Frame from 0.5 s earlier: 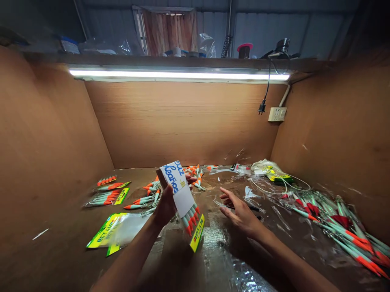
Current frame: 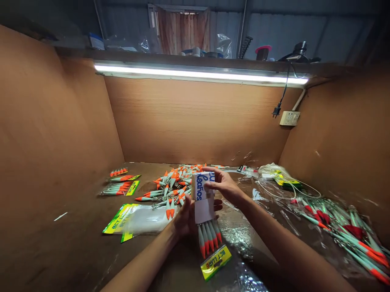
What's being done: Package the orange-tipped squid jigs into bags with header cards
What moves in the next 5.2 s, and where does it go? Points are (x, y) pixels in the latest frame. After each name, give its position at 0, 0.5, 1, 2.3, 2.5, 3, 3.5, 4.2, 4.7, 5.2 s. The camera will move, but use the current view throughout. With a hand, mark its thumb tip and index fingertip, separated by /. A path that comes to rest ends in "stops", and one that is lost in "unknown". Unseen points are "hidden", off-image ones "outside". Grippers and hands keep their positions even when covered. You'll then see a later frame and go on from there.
white cardboard sleeve with blue lettering: (203, 195) (232, 183) (237, 181) stops
clear bag of jigs with yellow header card: (211, 243) (210, 241) (216, 236) (215, 218) (215, 220) (215, 220) (214, 221) (214, 228) stops
orange-tipped squid jig: hidden hidden hidden (209, 206) (211, 206) (212, 204) (213, 205) (218, 202) (226, 195) (216, 201)
left hand: (188, 194)/(215, 196) (189, 188)/(211, 190) (207, 201)/(219, 201) (218, 210)/(213, 212) (218, 210)/(215, 210) (216, 207)/(215, 207) (214, 208)/(215, 207) (216, 212)/(215, 207) (214, 212)/(214, 197) (217, 205)/(221, 203)
right hand: (207, 184)/(204, 169) (235, 171)/(243, 160) (216, 195)/(219, 200) (228, 192)/(225, 192) (225, 198)/(223, 199) (224, 200)/(225, 201) (224, 201)/(226, 202) (232, 193)/(232, 196) (236, 189)/(234, 191) (226, 192)/(225, 196)

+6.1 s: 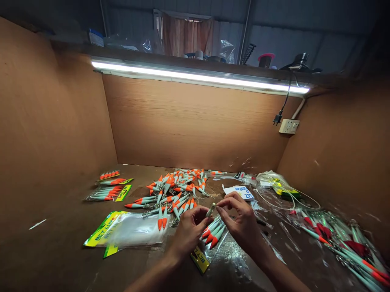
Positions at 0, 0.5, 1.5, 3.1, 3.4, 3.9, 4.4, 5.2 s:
clear bag of jigs with yellow header card: (210, 239) (210, 239) (212, 237) (217, 256) (217, 252) (224, 250) (221, 249) (217, 253)
orange-tipped squid jig: (210, 211) (212, 212) (315, 223) hidden hidden hidden hidden hidden
orange-tipped squid jig: hidden hidden hidden (203, 182) (226, 180) (239, 233) (229, 233) (222, 234)
left hand: (214, 217)/(215, 217) (214, 218)/(213, 219) (207, 224)/(201, 223) (217, 280)/(219, 255) (218, 263)/(220, 237) (222, 263)/(227, 244) (220, 268)/(226, 241) (220, 231)/(219, 227)
right hand: (221, 207)/(220, 210) (222, 205)/(221, 207) (314, 224)/(310, 219) (202, 182)/(205, 180) (225, 184)/(226, 188) (246, 234)/(244, 235) (252, 235)/(245, 225) (238, 234)/(236, 234)

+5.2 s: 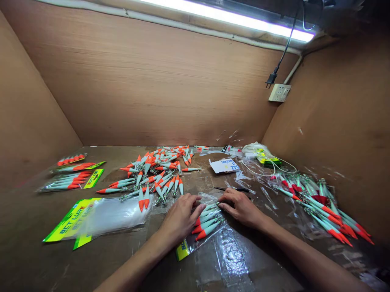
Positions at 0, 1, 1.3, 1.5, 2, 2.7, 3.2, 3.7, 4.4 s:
clear bag of jigs with yellow header card: (202, 225) (201, 233) (204, 240) (203, 238) (203, 215) (194, 208) (195, 210) (196, 218) (195, 232)
left hand: (203, 205)/(203, 201) (213, 210)/(209, 202) (214, 225)/(212, 200) (215, 222)/(211, 198) (209, 206)/(205, 201) (191, 197)/(193, 197) (193, 198)/(195, 194) (197, 207)/(199, 193) (186, 193)/(184, 202)
right hand: (222, 205)/(220, 205) (220, 204)/(217, 204) (218, 208)/(215, 209) (223, 201)/(216, 199) (212, 204)/(212, 204) (199, 204)/(193, 199) (201, 201)/(195, 198) (210, 184)/(206, 178) (188, 193)/(182, 191)

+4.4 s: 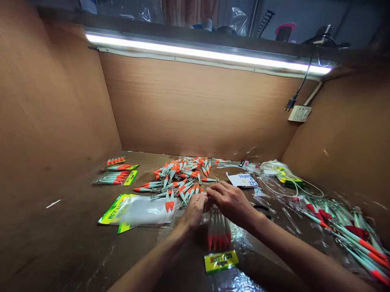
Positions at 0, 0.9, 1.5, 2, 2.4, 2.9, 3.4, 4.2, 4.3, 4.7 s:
clear bag of jigs with yellow header card: (219, 234) (219, 225) (218, 230) (219, 234) (227, 251) (229, 259) (228, 260) (215, 243) (215, 245) (144, 197)
left hand: (211, 197)/(209, 205) (205, 189)/(214, 189) (214, 194)/(218, 192) (218, 204)/(219, 206) (224, 232)/(223, 216) (224, 242)/(226, 222) (216, 270)/(222, 228) (214, 237)/(209, 213) (213, 239)/(208, 214) (155, 197)/(156, 185)
right hand: (212, 198)/(207, 195) (295, 170)/(290, 170) (224, 198)/(222, 201) (223, 204)/(222, 208) (227, 213)/(226, 216) (234, 222)/(230, 224) (257, 249)/(240, 242) (234, 230)/(227, 223) (232, 230)/(225, 225) (236, 217)/(229, 208)

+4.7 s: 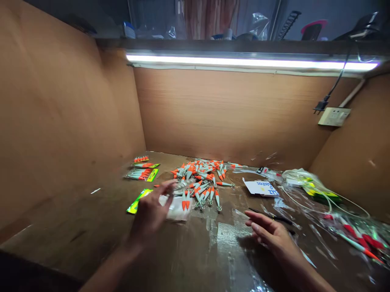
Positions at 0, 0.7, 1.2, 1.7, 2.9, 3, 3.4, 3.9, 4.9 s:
white cardboard sleeve with blue lettering: (261, 188) (255, 186) (213, 215) (209, 225) (212, 231) (215, 241) (212, 226) (211, 215) (218, 244)
clear bag of jigs with yellow header card: (163, 193) (137, 173) stops
orange-tipped squid jig: (224, 184) (224, 184) (224, 184) (230, 176) (216, 244) (218, 256) (216, 239) (214, 229) (224, 258)
orange-tipped squid jig: (218, 198) (218, 198) (218, 198) (218, 198) (218, 198) (217, 200) (227, 195) (229, 206) (223, 248)
left hand: (174, 193)/(175, 183) (187, 189)/(188, 188) (212, 239)/(212, 197) (202, 247)/(212, 202) (199, 248)/(215, 209) (200, 258)/(217, 216) (200, 244)/(211, 210) (202, 232)/(209, 204) (207, 262)/(217, 222)
right hand: (252, 223)/(245, 213) (250, 190)/(248, 184) (227, 197)/(228, 203) (225, 177)/(224, 172) (224, 196)/(216, 196) (222, 195)/(215, 196) (231, 197)/(229, 196) (237, 208)/(233, 206) (214, 192)/(212, 192)

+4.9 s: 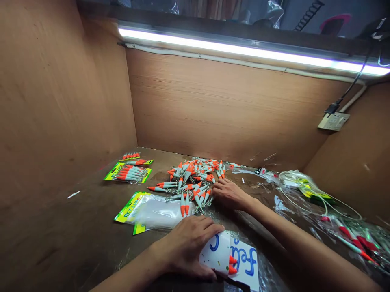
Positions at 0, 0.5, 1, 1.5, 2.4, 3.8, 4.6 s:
white cardboard sleeve with blue lettering: (227, 258) (226, 247) (221, 244) (231, 262) (226, 239) (234, 258) (229, 247)
orange-tipped squid jig: (230, 270) (231, 258) (237, 258) (236, 275) (233, 249) (239, 276) (235, 263)
orange-tipped squid jig: (231, 260) (234, 250) (239, 249) (236, 263) (235, 239) (240, 267) (236, 255)
orange-tipped squid jig: (208, 195) (240, 202) (235, 240) (235, 251) (230, 230) (239, 258) (234, 246)
orange-tipped squid jig: hidden (210, 198) (210, 198) (203, 196) (245, 210) (239, 248) (234, 237)
orange-tipped squid jig: hidden hidden hidden hidden (208, 198) (208, 198) (239, 192)
left hand: (217, 283)/(226, 232) (215, 271)/(223, 223) (220, 274)/(225, 223) outside/(228, 234) (215, 265)/(222, 218) outside/(228, 231) (216, 273)/(224, 222)
right hand: (217, 195)/(215, 196) (247, 206)/(242, 203) (234, 239)/(235, 241) (199, 196)/(193, 200) (258, 214)/(252, 211) (223, 199)/(217, 200) (240, 197)/(236, 197)

